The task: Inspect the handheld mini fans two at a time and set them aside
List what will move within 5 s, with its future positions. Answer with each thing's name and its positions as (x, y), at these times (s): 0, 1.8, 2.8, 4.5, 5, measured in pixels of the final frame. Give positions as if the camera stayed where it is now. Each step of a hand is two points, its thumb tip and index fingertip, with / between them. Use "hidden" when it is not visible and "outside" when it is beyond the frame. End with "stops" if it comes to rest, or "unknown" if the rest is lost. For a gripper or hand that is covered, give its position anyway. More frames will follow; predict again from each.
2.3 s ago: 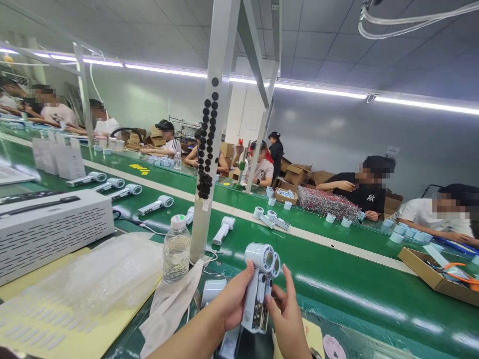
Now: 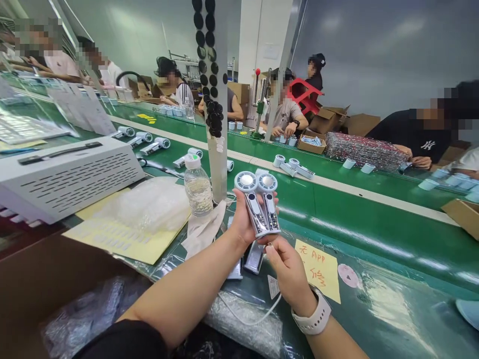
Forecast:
light blue handheld mini fan: (251, 201) (284, 225) (284, 227) (281, 224) (286, 226)
light blue handheld mini fan: (269, 200) (301, 228) (301, 230) (301, 223) (304, 220)
white charging cable: (258, 319) (273, 300) stops
left hand: (236, 186)/(262, 205) (269, 206)/(286, 232) (277, 214)/(290, 240) (270, 213)/(286, 232) (279, 218)/(290, 233)
right hand: (267, 243)/(262, 253) (299, 229)/(304, 239) (295, 231)/(301, 239) (298, 225)/(305, 237) (296, 225)/(300, 232)

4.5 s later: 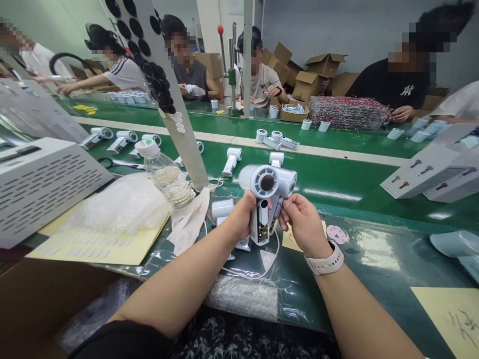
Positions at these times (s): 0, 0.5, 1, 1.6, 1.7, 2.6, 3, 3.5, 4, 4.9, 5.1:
light blue handheld mini fan: (261, 201) (265, 202) (261, 196) (263, 203) (262, 204) (263, 204) (262, 201) (263, 202) (255, 200) (245, 197) (243, 200)
light blue handheld mini fan: (281, 196) (284, 193) (280, 194) (283, 192) (283, 192) (282, 190) (282, 192) (283, 194) (276, 195) (265, 197) (261, 200)
left hand: (245, 192)/(269, 208) (255, 196)/(272, 209) (247, 186)/(271, 204) (257, 203)/(275, 214) (253, 202)/(274, 213) (270, 214)/(276, 216) (254, 200)/(273, 214) (255, 201)/(275, 213) unknown
right hand: (279, 199)/(288, 210) (276, 199)/(283, 206) (278, 200)/(284, 202) (281, 198)/(283, 209) (280, 199)/(284, 210) (278, 206)/(284, 210) (280, 203)/(285, 206) (280, 203)/(286, 208) (291, 198)/(295, 206) (283, 199)/(281, 200) (280, 205)/(277, 215)

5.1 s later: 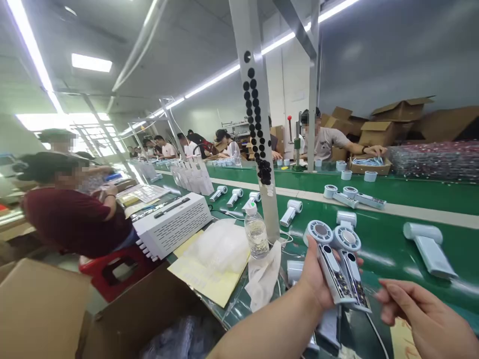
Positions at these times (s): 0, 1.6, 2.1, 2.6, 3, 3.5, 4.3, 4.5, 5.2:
light blue handheld mini fan: (327, 259) (336, 254) (367, 282) (357, 266) (372, 261) (373, 262) (366, 257) (366, 258) (372, 268)
light blue handheld mini fan: (351, 265) (359, 260) (395, 267) (416, 288) (428, 281) (424, 279) (431, 282) (428, 281) (437, 291)
light blue handheld mini fan: (428, 247) (388, 238) (456, 293) stops
light blue handheld mini fan: (346, 219) (373, 252) (381, 263) (393, 278) stops
left hand: (304, 234)/(335, 260) (329, 230)/(343, 252) (367, 298)/(381, 273) (367, 280)/(359, 264) (399, 294)/(383, 272) (399, 292)/(386, 276) (390, 276)/(369, 262) (387, 278)/(368, 261) (369, 259)/(358, 258)
right hand: (382, 279)/(378, 293) (370, 261)/(380, 262) (380, 291)/(369, 266) (406, 296)/(396, 284) (412, 294)/(407, 280) (416, 297)/(405, 280) (423, 289)/(416, 288) (422, 290)/(415, 289) (461, 284)/(413, 281)

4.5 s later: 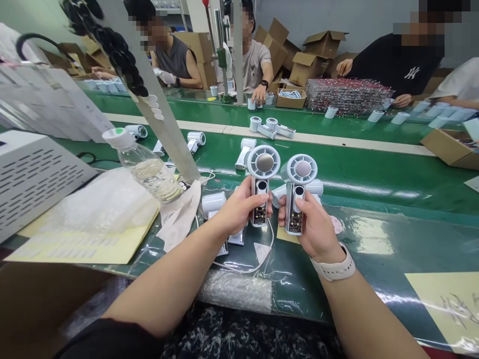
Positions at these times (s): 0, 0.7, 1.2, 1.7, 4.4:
light blue handheld mini fan: (261, 184) (264, 191) (264, 198) (271, 192) (190, 284)
light blue handheld mini fan: (298, 190) (300, 196) (303, 196) (315, 198) hidden
left hand: (272, 196)/(264, 187) (261, 184)/(257, 186) (275, 214)/(279, 200) (272, 196)/(282, 193) (228, 315)/(224, 278)
right hand: (293, 198)/(291, 198) (314, 186)/(289, 193) (315, 190)/(298, 192) (329, 190)/(307, 196) unknown

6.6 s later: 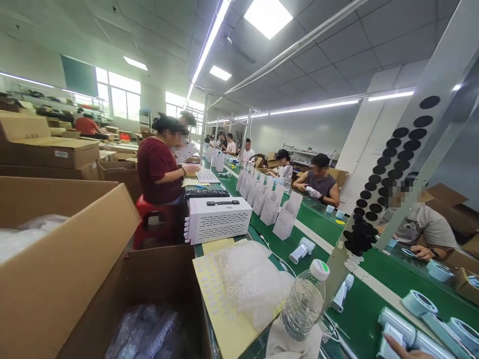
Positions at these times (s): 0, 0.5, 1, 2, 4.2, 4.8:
light blue handheld mini fan: (402, 341) outside outside outside outside outside

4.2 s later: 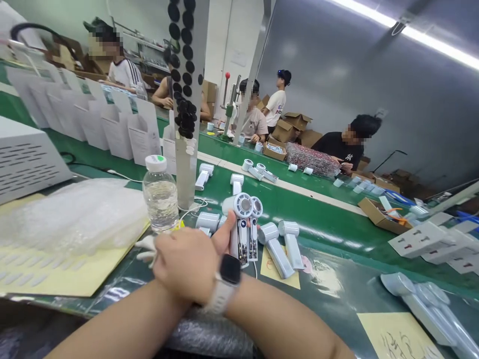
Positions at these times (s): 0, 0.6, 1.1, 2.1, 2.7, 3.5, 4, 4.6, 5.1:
light blue handheld mini fan: (254, 225) (264, 258) (255, 272) (276, 247) (289, 234) (286, 232) (285, 236) (285, 235) (287, 240)
light blue handheld mini fan: (242, 225) (253, 246) (253, 262) (265, 214) (257, 224) (259, 227) (258, 223) (256, 223) (257, 230)
white wiping cloth: (148, 248) (282, 249) (266, 280) hidden hidden hidden hidden hidden hidden
left hand: (230, 209)/(248, 226) (243, 221)/(259, 257) (258, 235)/(274, 258) (267, 267)/(266, 246) (267, 242)/(262, 229) (266, 243)/(261, 232) (266, 237)/(260, 227) (264, 236)/(259, 227) (258, 224)/(253, 226)
right hand: (157, 271)/(166, 273) (280, 225)/(275, 230) (260, 250)/(252, 232) (270, 245)/(263, 227) (282, 246)/(279, 237) (280, 244)/(276, 242) (281, 243)/(275, 241) (280, 241)/(276, 238) (295, 230)/(277, 234)

